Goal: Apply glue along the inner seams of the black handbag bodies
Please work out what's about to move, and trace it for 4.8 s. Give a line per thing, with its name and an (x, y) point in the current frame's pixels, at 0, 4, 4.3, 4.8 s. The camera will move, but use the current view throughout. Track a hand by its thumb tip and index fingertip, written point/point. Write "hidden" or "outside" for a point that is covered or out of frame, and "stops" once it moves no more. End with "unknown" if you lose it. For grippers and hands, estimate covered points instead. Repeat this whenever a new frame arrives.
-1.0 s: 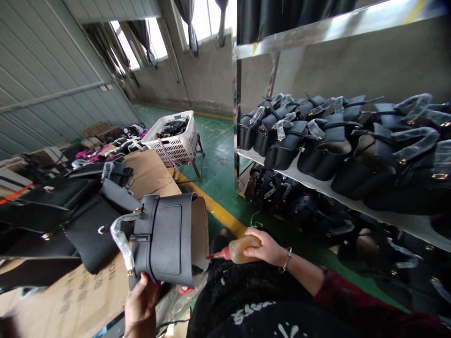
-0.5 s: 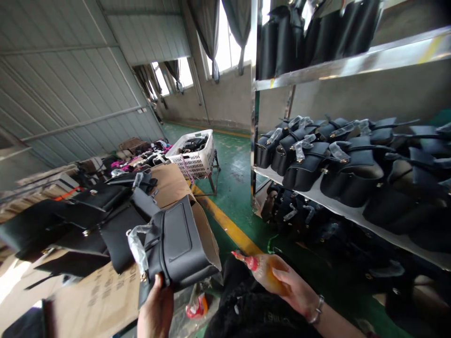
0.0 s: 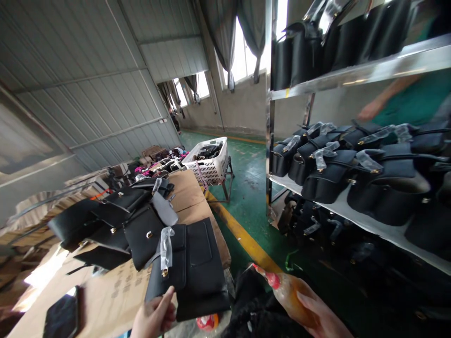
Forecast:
glue squeeze bottle with red nozzle: (293, 298) (278, 258) (274, 249) (276, 259)
black handbag body with stitched pocket: (192, 268) (208, 241) stops
left hand: (175, 286)/(168, 313) (185, 241)/(181, 236) stops
right hand: (295, 291)/(286, 282) (280, 263)/(283, 256) (272, 251)/(277, 245) (277, 263)/(280, 255)

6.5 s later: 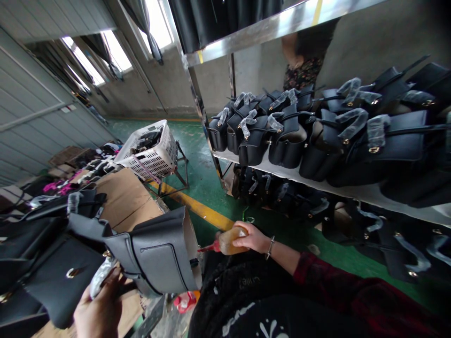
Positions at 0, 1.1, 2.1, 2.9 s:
right hand: (232, 247)/(234, 236) (232, 254)/(234, 247) (227, 248)/(231, 240) (227, 246)/(230, 238)

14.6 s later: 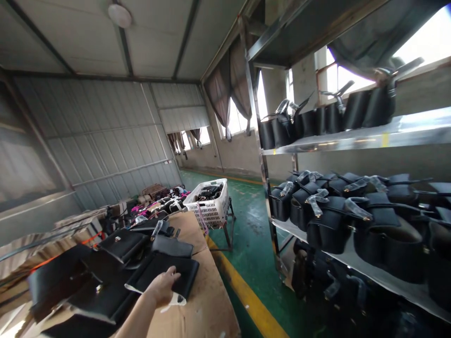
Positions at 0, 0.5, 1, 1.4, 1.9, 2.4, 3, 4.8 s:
glue squeeze bottle with red nozzle: hidden hidden outside outside outside (282, 320) (276, 318) outside
black handbag body with metal clasp: (166, 272) outside outside outside (206, 319) (203, 337) outside (206, 337)
left hand: (169, 294)/(182, 278) (207, 292)/(200, 275) (173, 320)/(157, 300) (187, 332)/(168, 314) (187, 310)/(184, 307) (178, 316)/(178, 315) (180, 318)/(179, 318) (180, 321)/(182, 315)

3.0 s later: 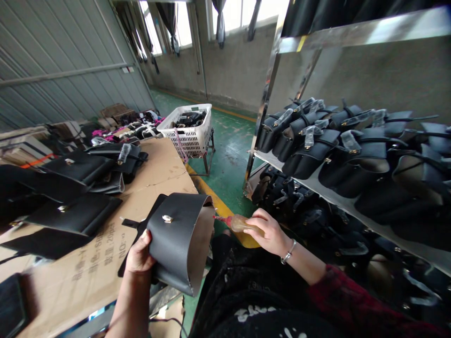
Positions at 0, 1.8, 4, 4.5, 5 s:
glue squeeze bottle with red nozzle: (243, 224) (244, 251) (239, 285) (260, 254) (276, 251)
black handbag body with metal clasp: (179, 240) (181, 240) (181, 239) (168, 213) (177, 223)
left hand: (153, 231)/(154, 230) (153, 234)/(156, 228) (156, 233)/(159, 226) (138, 201)/(138, 195) (165, 219)/(164, 206)
right hand: (247, 228)/(244, 226) (247, 254)/(247, 251) (242, 288)/(244, 279) (263, 254)/(260, 246) (278, 253)/(276, 243)

